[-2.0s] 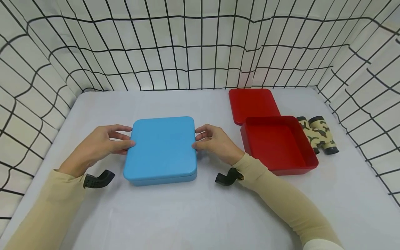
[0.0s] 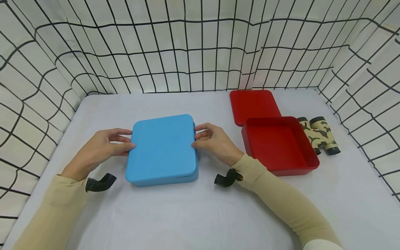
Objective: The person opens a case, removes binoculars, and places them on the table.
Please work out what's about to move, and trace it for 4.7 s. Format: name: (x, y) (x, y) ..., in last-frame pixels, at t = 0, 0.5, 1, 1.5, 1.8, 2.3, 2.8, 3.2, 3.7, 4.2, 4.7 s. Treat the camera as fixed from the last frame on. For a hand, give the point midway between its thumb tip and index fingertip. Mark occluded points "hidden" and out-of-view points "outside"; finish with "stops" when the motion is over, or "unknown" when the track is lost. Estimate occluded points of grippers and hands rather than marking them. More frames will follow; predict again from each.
light blue case lid: (162, 147) (162, 147) (161, 148) (161, 145) (161, 144) (162, 139) (161, 133) (160, 127) (160, 121) (159, 112) (159, 104)
left hand: (128, 139) (127, 139) (125, 138) (125, 134) (124, 133) (124, 129) (122, 123) (121, 117) (121, 110) (122, 101) (121, 94)
right hand: (186, 136) (186, 136) (186, 136) (186, 133) (187, 131) (188, 127) (187, 122) (186, 116) (186, 108) (186, 100) (186, 93)

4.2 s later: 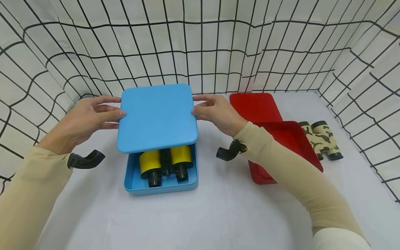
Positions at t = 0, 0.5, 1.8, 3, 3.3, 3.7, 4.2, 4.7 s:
light blue case lid: (157, 117) (156, 108) (159, 96) (162, 100) (162, 103) (163, 104) (166, 107) (168, 109)
left hand: (118, 106) (117, 98) (125, 89) (131, 94) (132, 96) (133, 98) (136, 102) (138, 105)
right hand: (186, 104) (185, 97) (184, 89) (182, 95) (182, 97) (183, 99) (185, 102) (186, 105)

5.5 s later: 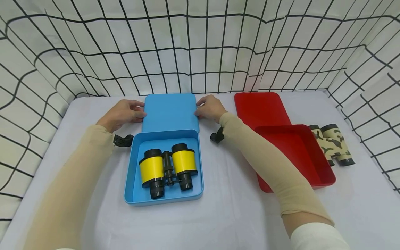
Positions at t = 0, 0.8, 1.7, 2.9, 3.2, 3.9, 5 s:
left hand: (139, 109) (134, 107) (133, 118) (131, 138) (129, 141) (128, 146) (123, 149)
right hand: (188, 109) (187, 110) (188, 106) (182, 131) (180, 135) (170, 151) (157, 171)

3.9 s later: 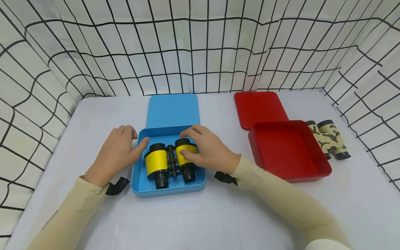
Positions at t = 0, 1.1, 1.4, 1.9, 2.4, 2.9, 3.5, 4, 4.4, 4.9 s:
right hand: (174, 145) (162, 163) (162, 164) (161, 165) (162, 164) (162, 167) (163, 166) (163, 166) stops

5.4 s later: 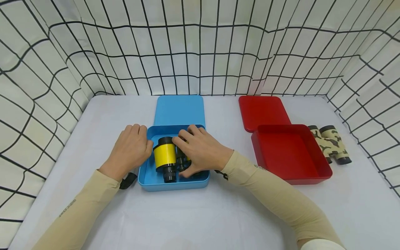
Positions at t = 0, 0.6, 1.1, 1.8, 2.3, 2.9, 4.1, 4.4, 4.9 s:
yellow and black binoculars: (179, 154) (180, 153) (179, 152) (185, 148) (197, 144) (207, 144) (225, 143) (229, 143) (233, 144)
right hand: (170, 158) (169, 156) (168, 157) (175, 152) (186, 148) (196, 148) (214, 146) (218, 147) (223, 147)

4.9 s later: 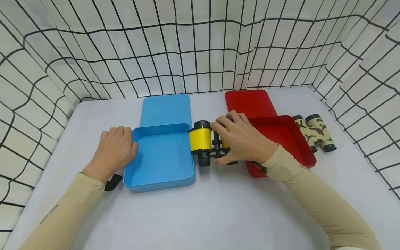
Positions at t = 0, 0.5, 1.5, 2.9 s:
yellow and black binoculars: (216, 140) (218, 142) (216, 148) (218, 149)
right hand: (206, 144) (208, 145) (207, 152) (210, 154)

